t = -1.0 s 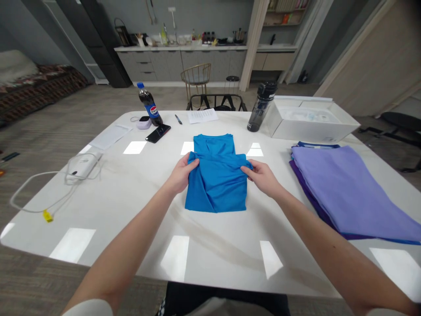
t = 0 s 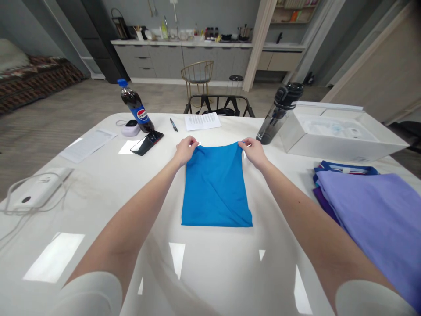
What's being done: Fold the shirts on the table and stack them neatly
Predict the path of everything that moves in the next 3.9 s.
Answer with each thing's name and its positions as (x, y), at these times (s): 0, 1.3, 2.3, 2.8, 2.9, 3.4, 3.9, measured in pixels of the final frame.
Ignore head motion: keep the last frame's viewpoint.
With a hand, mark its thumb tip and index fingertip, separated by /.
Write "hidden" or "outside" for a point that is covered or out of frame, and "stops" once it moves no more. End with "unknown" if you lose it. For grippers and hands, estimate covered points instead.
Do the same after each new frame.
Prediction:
bright blue T-shirt: (216, 184) (217, 186) (217, 186) (217, 193) (217, 195) (226, 283) (221, 246)
left hand: (197, 144)/(197, 146) (215, 164)/(217, 156) (217, 215)/(210, 191) (188, 220)/(184, 210) (187, 224)/(186, 213) outside/(184, 285) (204, 202)/(192, 190)
right hand: (237, 143)/(239, 146) (224, 165)/(229, 156) (223, 213)/(227, 193) (248, 225)/(252, 225) (249, 230)/(250, 232) outside (244, 200)/(251, 199)

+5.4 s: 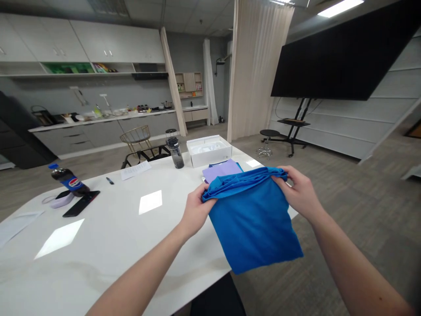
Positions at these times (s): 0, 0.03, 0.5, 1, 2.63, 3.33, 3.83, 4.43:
bright blue T-shirt: (253, 218) (255, 217) (237, 172) (234, 184) (9, 292) outside outside outside
stack of folded purple and blue shirts: (222, 169) (222, 169) (222, 169) (222, 169) outside outside outside outside
left hand: (218, 196)/(217, 195) (220, 197)/(219, 196) (216, 153)/(215, 152) (213, 185)/(205, 185) outside outside outside outside
right hand: (274, 176)/(272, 172) (275, 176)/(273, 173) (248, 141)/(248, 138) (247, 166)/(249, 167) unknown

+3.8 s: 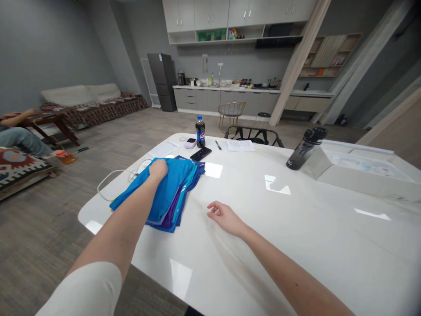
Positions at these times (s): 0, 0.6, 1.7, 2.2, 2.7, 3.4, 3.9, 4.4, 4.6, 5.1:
bright blue T-shirt: (164, 184) (165, 192) (269, 231) (270, 238) (260, 227) (254, 213) (247, 209) (255, 208) (261, 208) (265, 210)
left hand: (167, 165)/(165, 166) (174, 176)/(175, 179) (277, 206)/(277, 196) (271, 192)/(268, 191) (239, 183)/(237, 178) (222, 171)/(223, 172) (231, 183)/(232, 181) (209, 174)/(210, 175) (227, 177)/(225, 174) (245, 180)/(237, 174)
right hand: (208, 214)/(207, 211) (189, 207)/(197, 180) outside outside (279, 199)/(276, 197) (271, 189)/(272, 190) (242, 187)/(245, 186) (323, 198)/(318, 202) (347, 212)/(344, 216) (300, 191)/(301, 187)

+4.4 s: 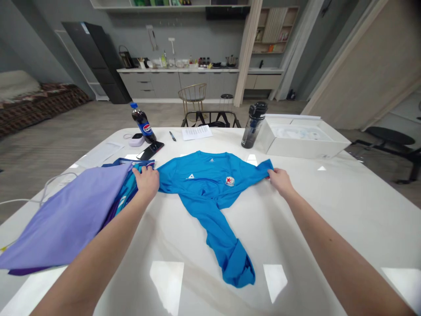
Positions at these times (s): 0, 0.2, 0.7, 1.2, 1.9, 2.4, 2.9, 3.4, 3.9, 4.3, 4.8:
bright blue T-shirt: (210, 197) (217, 195) (221, 196) (221, 194) (219, 186) (220, 182) (218, 186) (219, 198) (219, 211) (219, 219) (218, 221)
left hand: (155, 173)/(159, 174) (177, 171)/(178, 168) (199, 170)/(192, 164) (189, 157)/(185, 154) (193, 149)/(190, 146) (224, 201)/(229, 200) (180, 222)/(191, 208) (178, 229)/(175, 218) (172, 287)/(187, 266) (169, 301)/(174, 287) (147, 312)/(162, 292)
right hand: (269, 172)/(266, 175) (289, 179)/(287, 183) (250, 169)/(253, 164) (252, 159)/(257, 155) (250, 149)/(252, 150) (235, 192)/(227, 190) (260, 208)/(251, 196) (259, 234)/(253, 229) (252, 283)/(244, 270) (277, 306)/(270, 293) (290, 312)/(279, 294)

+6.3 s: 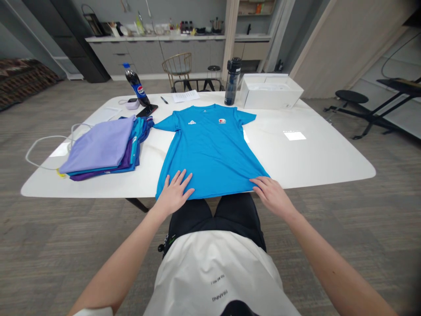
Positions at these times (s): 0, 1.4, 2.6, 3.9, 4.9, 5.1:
bright blue T-shirt: (210, 151) (212, 155) (211, 161) (210, 152) stops
left hand: (193, 189)/(192, 174) (199, 139)/(195, 133) (168, 132)/(173, 130) (186, 113)/(181, 111) (196, 106)/(193, 102) (204, 114)/(199, 110)
right hand: (255, 187)/(250, 180) (224, 139)/(225, 134) (239, 121)/(240, 120) (225, 111)/(229, 109) (218, 104)/(220, 102) (227, 111)/(229, 109)

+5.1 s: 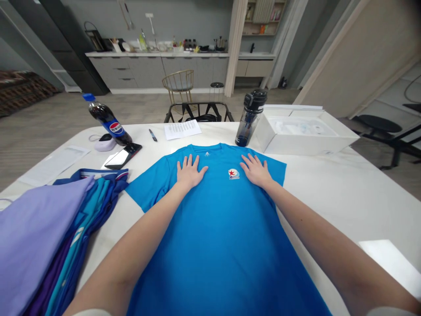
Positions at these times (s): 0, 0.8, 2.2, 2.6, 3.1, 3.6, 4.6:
bright blue T-shirt: (217, 221) (220, 216) (204, 220) (199, 220) (198, 224) (204, 245) (189, 266)
left hand: (206, 167)/(198, 157) (225, 147)/(225, 145) (194, 167)/(194, 168) (181, 154)/(183, 154) (181, 158)/(179, 151) (205, 193)/(210, 184) outside
right hand: (242, 163)/(242, 156) (283, 166)/(284, 168) (229, 152)/(225, 151) (223, 145)/(221, 147) (219, 143)/(219, 140) (225, 208)/(224, 203) outside

